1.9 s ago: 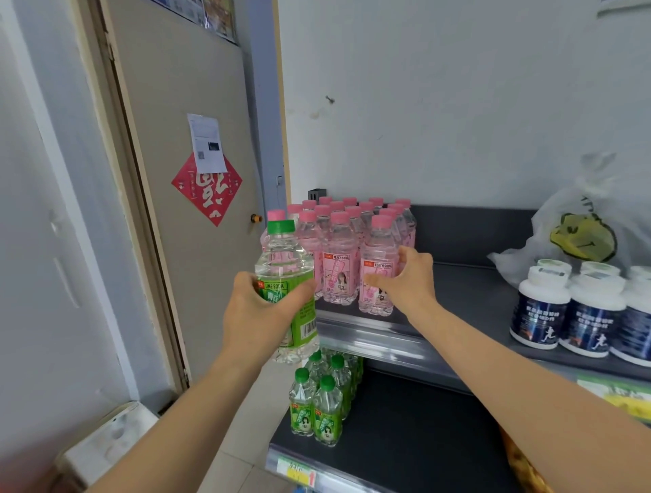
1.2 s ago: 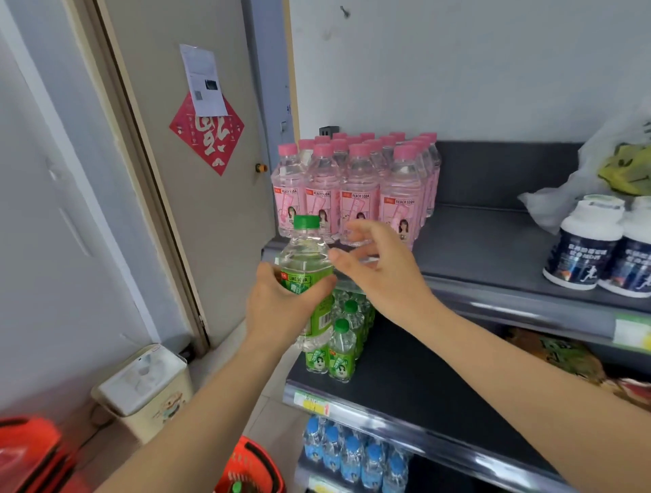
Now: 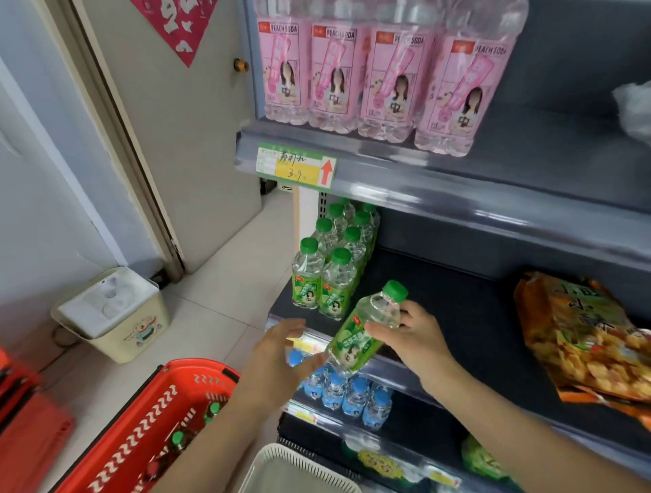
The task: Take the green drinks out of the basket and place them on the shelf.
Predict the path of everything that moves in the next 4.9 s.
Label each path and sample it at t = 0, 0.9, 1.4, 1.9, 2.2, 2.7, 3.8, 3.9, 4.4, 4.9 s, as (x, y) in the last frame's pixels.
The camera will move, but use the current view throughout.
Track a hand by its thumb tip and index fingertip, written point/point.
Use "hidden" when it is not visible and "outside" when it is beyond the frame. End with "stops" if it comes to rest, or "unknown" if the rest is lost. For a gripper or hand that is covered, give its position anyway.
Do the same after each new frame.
green-label soda bottle: (364, 330) (375, 283) stops
left hand: (325, 355)/(306, 316) (309, 368)/(302, 348) (319, 370)/(312, 348) (305, 396)/(301, 375) (271, 462)/(272, 441) outside outside outside outside outside
right hand: (362, 329)/(377, 310) (372, 286)/(387, 258) (369, 286)/(395, 252) (365, 357)/(379, 325) (339, 450)/(354, 419) outside outside outside outside outside

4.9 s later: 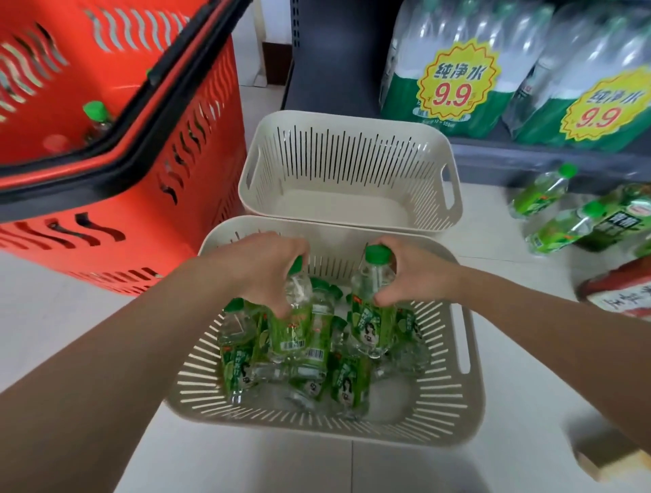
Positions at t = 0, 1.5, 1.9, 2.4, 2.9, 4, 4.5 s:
green-label soda bottle: (291, 313) outside hidden hidden hidden hidden hidden

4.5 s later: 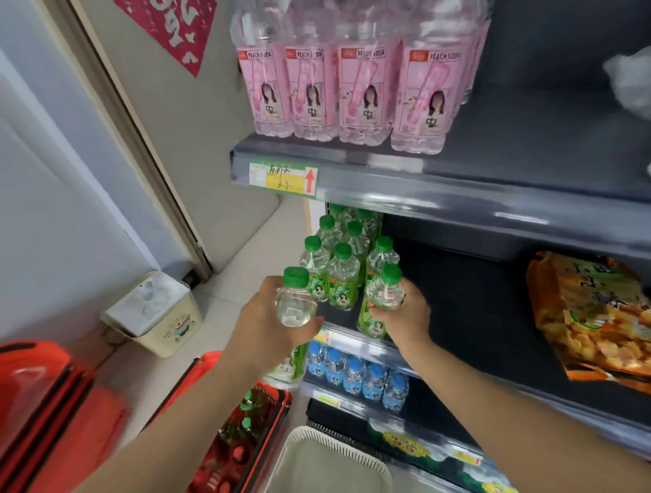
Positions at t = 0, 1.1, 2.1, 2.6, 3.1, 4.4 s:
green-label soda bottle: (290, 328) (313, 317) (359, 298) (378, 292) (372, 291) (360, 296)
green-label soda bottle: (381, 302) (376, 286) (387, 262) (387, 262) (387, 262) hidden
left hand: (319, 318)/(293, 284) (338, 312)/(312, 281) (381, 296)/(351, 268) (388, 313)/(353, 271) (327, 338)/(317, 318) outside/(235, 480)
right hand: (369, 310)/(390, 281) (361, 309)/(387, 270) (365, 348)/(365, 300) (363, 322)/(377, 298) (364, 315)/(379, 297) (321, 492)/(349, 467)

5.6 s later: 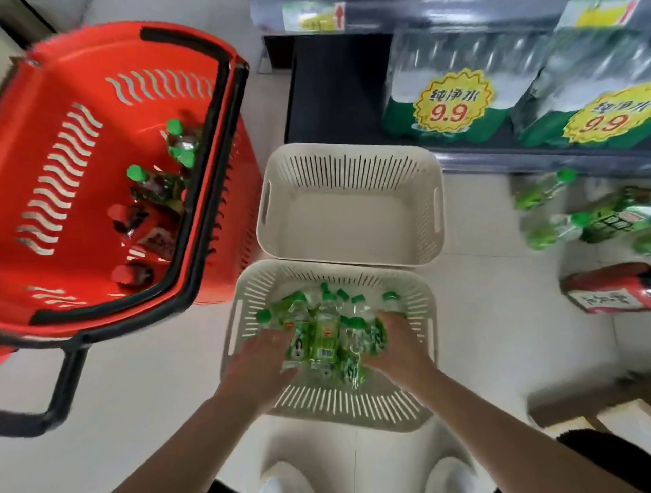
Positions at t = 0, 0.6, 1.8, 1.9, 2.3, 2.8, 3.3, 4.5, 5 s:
green-label soda bottle: (297, 330) (299, 335) (303, 330) (305, 325) (397, 304) hidden hidden hidden hidden
green-label soda bottle: (325, 331) (322, 330) (352, 358) (362, 360) hidden hidden hidden hidden hidden
left hand: (299, 359)/(295, 321) (315, 336)/(300, 294) (326, 323)/(295, 275) (335, 319)/(296, 266) (597, 308)/(455, 235) unknown
right hand: (358, 362)/(369, 309) (316, 316)/(327, 283) (363, 335)/(354, 288) (371, 331)/(356, 285) (584, 181)/(501, 185) unknown

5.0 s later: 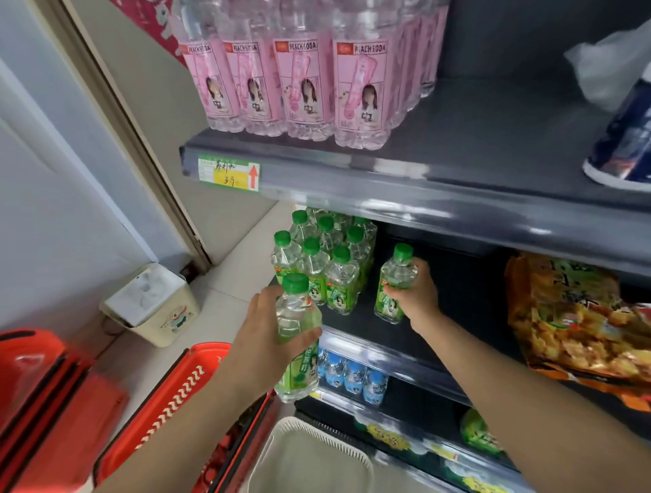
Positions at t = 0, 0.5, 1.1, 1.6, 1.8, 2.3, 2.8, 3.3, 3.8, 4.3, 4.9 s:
green-label soda bottle: (297, 338) (316, 328) (386, 309) (381, 297) (383, 293) (378, 285) (374, 280) (374, 280) hidden hidden hidden
green-label soda bottle: (395, 284) (390, 272) (392, 255) (392, 255) (392, 255) (392, 255) (392, 255) (392, 255) hidden hidden hidden
left hand: (319, 326)/(291, 282) (335, 326)/(310, 283) (400, 316)/(383, 268) (392, 286)/(386, 254) (390, 271)/(388, 254) (368, 280)/(367, 267) (353, 285)/(357, 268) (229, 453)/(237, 445) outside outside outside
right hand: (382, 288)/(403, 263) (382, 292)/(416, 255) (383, 350)/(393, 309) (371, 324)/(387, 299) (368, 321)/(391, 296) (363, 313)/(387, 278) (372, 319)/(402, 285) (338, 454)/(349, 416) outside outside outside

